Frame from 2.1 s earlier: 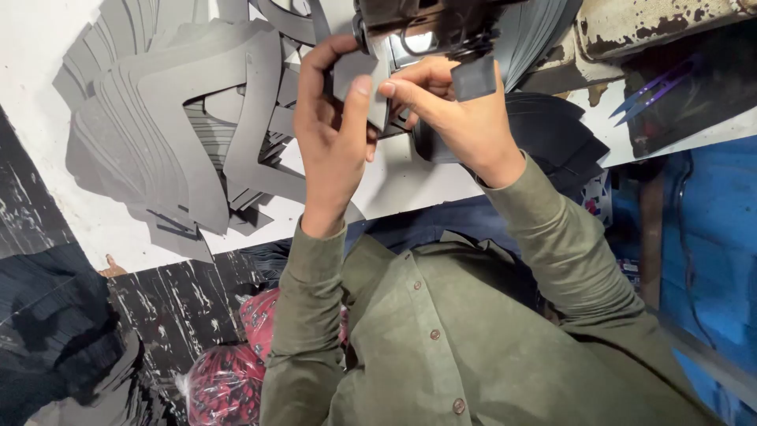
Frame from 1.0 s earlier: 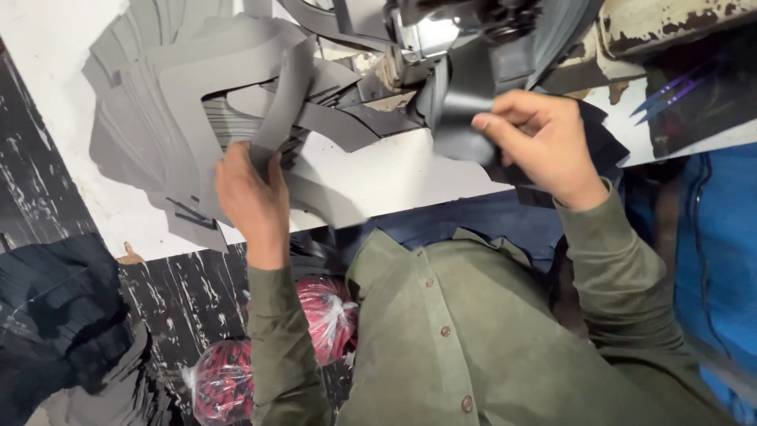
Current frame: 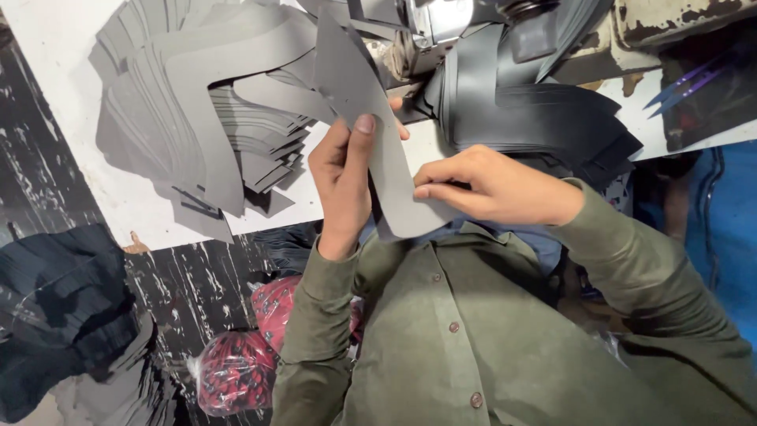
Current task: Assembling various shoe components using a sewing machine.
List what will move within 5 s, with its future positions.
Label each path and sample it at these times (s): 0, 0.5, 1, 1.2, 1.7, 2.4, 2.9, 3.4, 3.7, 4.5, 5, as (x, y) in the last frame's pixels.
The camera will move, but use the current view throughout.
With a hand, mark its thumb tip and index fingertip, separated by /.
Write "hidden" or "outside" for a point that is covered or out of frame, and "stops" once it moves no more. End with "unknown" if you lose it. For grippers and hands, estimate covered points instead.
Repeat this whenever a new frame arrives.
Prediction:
grey V-shaped shoe piece: (390, 172) (401, 184) (400, 144) (397, 146) (388, 144) (413, 119) (422, 65) (430, 44) (425, 59) (401, 38) (375, 8)
left hand: (368, 119)/(393, 113) (365, 103)/(394, 84) (400, 97)/(396, 71) (397, 95)/(396, 63) (388, 53)/(376, 27) (401, 52)/(381, 21) (412, 94)/(389, 55) (383, 14)/outside (395, 42)/(381, 9) (389, 72)/(378, 23) (390, 14)/outside
right hand: (424, 197)/(418, 196) (435, 212)/(433, 216) (392, 198)/(393, 197) (389, 199)/(394, 198) (399, 180)/(398, 177) (429, 128)/(426, 118) (455, 64)/(462, 51) (438, 76)/(442, 69) (426, 97)/(424, 96) (419, 66)/(414, 67) (430, 53)/(420, 52)

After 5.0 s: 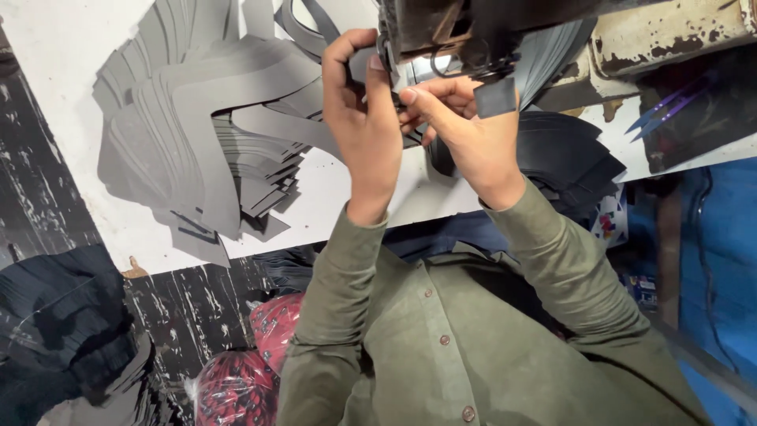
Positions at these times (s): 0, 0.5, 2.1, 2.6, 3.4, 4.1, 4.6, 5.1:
grey V-shaped shoe piece: hidden hidden (325, 288) (389, 266) (400, 234) (385, 231) (378, 199) (380, 196)
black V-shaped shoe piece: hidden (454, 149) (411, 184) (402, 208) (381, 265) hidden hidden hidden
left hand: (379, 58)/(378, 45) (259, 64)/(240, 49) (306, 275)/(314, 261) (334, 205)/(377, 192) (388, 153)/(410, 120) (376, 157)/(386, 111) (381, 117)/(379, 98) (389, 113)/(370, 79)
right hand: (417, 94)/(408, 92) (464, 169)/(482, 141) (443, 190)/(450, 196) (416, 278)/(419, 268) (420, 260)/(421, 256) (414, 254)/(406, 245) (388, 231)/(390, 226) (401, 215)/(401, 208)

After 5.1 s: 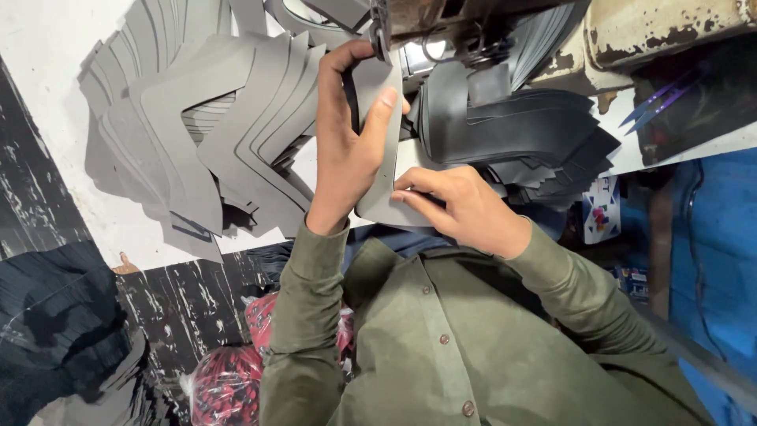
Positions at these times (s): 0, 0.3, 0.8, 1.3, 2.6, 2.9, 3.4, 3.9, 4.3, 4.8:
grey V-shaped shoe piece: (381, 180) (387, 168) (393, 123) (416, 94) (364, 85) (352, 57) hidden hidden hidden hidden
left hand: (391, 94)/(371, 59) (385, 72)/(367, 48) (401, 138)/(376, 102) (377, 74)/(369, 48) (369, 90)/(359, 53) (365, 52)/(361, 35) (361, 27)/(350, 9) (246, 132)/(233, 107) (173, 171)/(150, 150) (194, 157)/(172, 141)
right hand: (402, 200)/(402, 193) (410, 174)/(407, 167) (427, 113)/(432, 105) (437, 93)/(449, 79) (403, 93)/(398, 93) (406, 89)/(400, 83) (488, 113)/(494, 107) (480, 118)/(486, 107) (472, 114)/(475, 106) (471, 118)/(475, 112)

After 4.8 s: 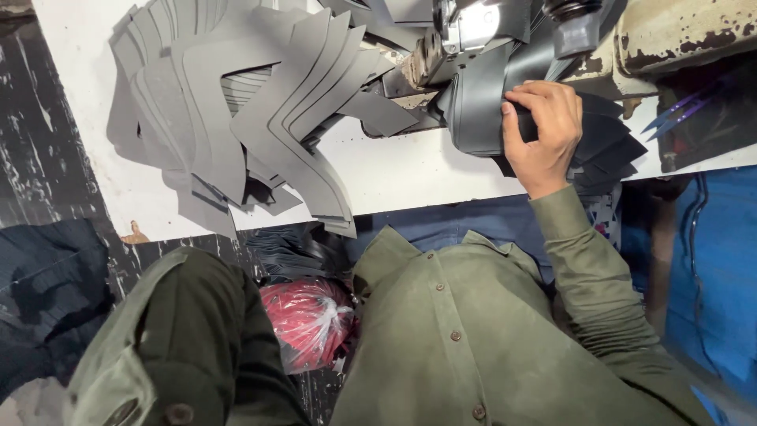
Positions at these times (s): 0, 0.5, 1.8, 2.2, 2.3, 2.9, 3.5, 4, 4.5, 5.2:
grey V-shaped shoe piece: (248, 124) (248, 124) (397, 166) (420, 197) (425, 178) (402, 182) (417, 167) (428, 124) (457, 85) (434, 104)
black V-shaped shoe piece: (483, 121) (488, 112) (388, 217) (401, 237) hidden hidden hidden hidden hidden hidden
left hand: (234, 117)/(214, 99) (233, 119)/(203, 90) (382, 157)/(393, 135) (422, 122)/(441, 89) (434, 113)/(440, 65) (431, 67)/(425, 45) (434, 65)/(423, 41) (442, 143)/(419, 104) (435, 87)/(418, 49) (431, 70)/(414, 26)
right hand: (506, 107)/(512, 100) (483, 127)/(511, 96) (431, 205)/(433, 198) (442, 228)/(434, 224) (428, 219)/(419, 213) (416, 206)/(415, 206) (443, 182)/(444, 177) (462, 120)/(465, 116) (513, 77)/(499, 64) (455, 125)/(453, 125)

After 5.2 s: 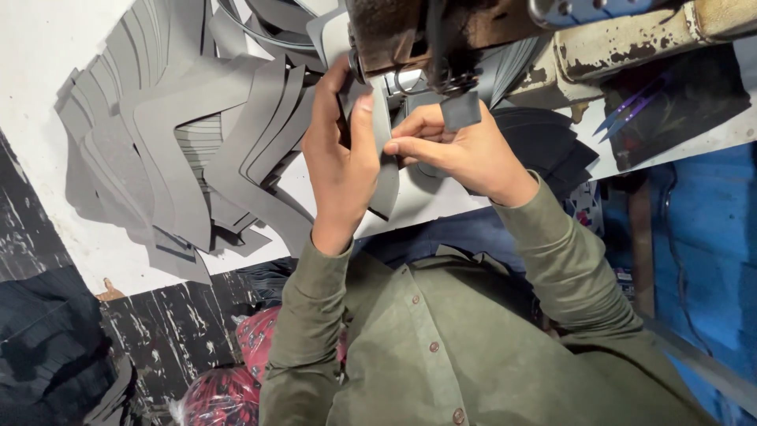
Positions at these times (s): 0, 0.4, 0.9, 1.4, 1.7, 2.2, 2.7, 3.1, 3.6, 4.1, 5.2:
grey V-shaped shoe piece: (378, 124) (373, 106) (360, 105) (342, 72) (316, 47) hidden hidden hidden hidden hidden hidden
grey V-shaped shoe piece: (220, 172) (220, 172) (220, 172) (220, 172) (220, 172) (219, 184) (226, 238) (355, 256) (383, 224) (372, 218) (403, 195)
black V-shaped shoe piece: hidden hidden hidden hidden (424, 152) (429, 152) (355, 178) (342, 253) (401, 162) hidden hidden
left hand: (363, 97)/(342, 57) (364, 117)/(347, 68) (361, 120)/(350, 80) (355, 66)/(355, 49) (329, 44)/(334, 36) (236, 184)/(200, 176) (212, 244)/(218, 237) (322, 199)/(345, 174) (375, 157)/(367, 107) (373, 129)/(367, 113) (387, 159)/(365, 122)
right hand: (395, 146)/(395, 145) (393, 135)/(391, 139) (390, 116)/(385, 115) (395, 106)/(391, 102) (415, 131)/(427, 128) (456, 151)/(454, 148) (374, 193)/(375, 188) (397, 255)/(387, 249) (393, 246)/(392, 243) (378, 244)/(383, 242) (412, 175)/(410, 170)

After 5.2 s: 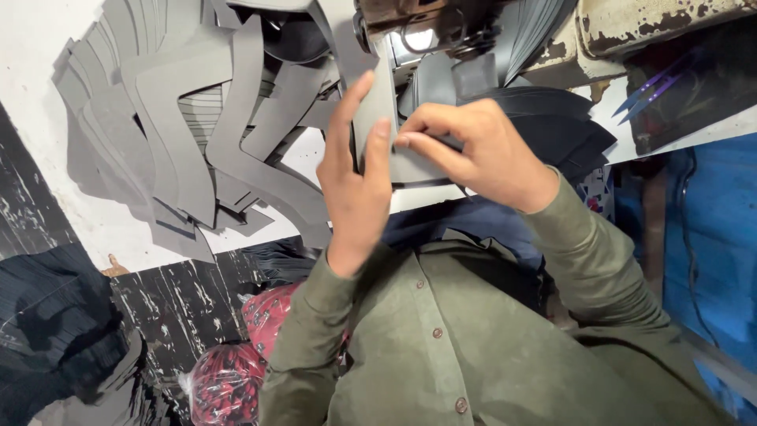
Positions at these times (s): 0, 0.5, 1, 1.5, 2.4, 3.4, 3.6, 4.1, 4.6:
grey V-shaped shoe piece: (396, 160) (388, 99) (398, 73) (381, 99) (343, 61) hidden hidden hidden hidden
grey V-shaped shoe piece: (222, 154) (222, 154) (222, 154) (222, 154) (222, 154) (193, 156) (196, 165) (331, 158) (367, 211)
black V-shaped shoe piece: hidden hidden hidden hidden hidden (409, 145) (368, 183) (340, 215) hidden
left hand: (382, 125)/(359, 84) (386, 113)/(361, 77) (351, 48)/(341, 12) (359, 67)/(348, 31) (358, 72)/(347, 41) (196, 164)/(181, 156) (201, 166)/(166, 165) (321, 205)/(324, 190) (340, 171)/(351, 128)
right hand: (409, 143)/(407, 137) (424, 86)/(429, 70) (423, 86)/(428, 77) (399, 116)/(392, 115) (391, 85)/(385, 83) (427, 159)/(425, 156) (390, 194)/(390, 194) (348, 200)/(348, 193) (391, 251)/(390, 241)

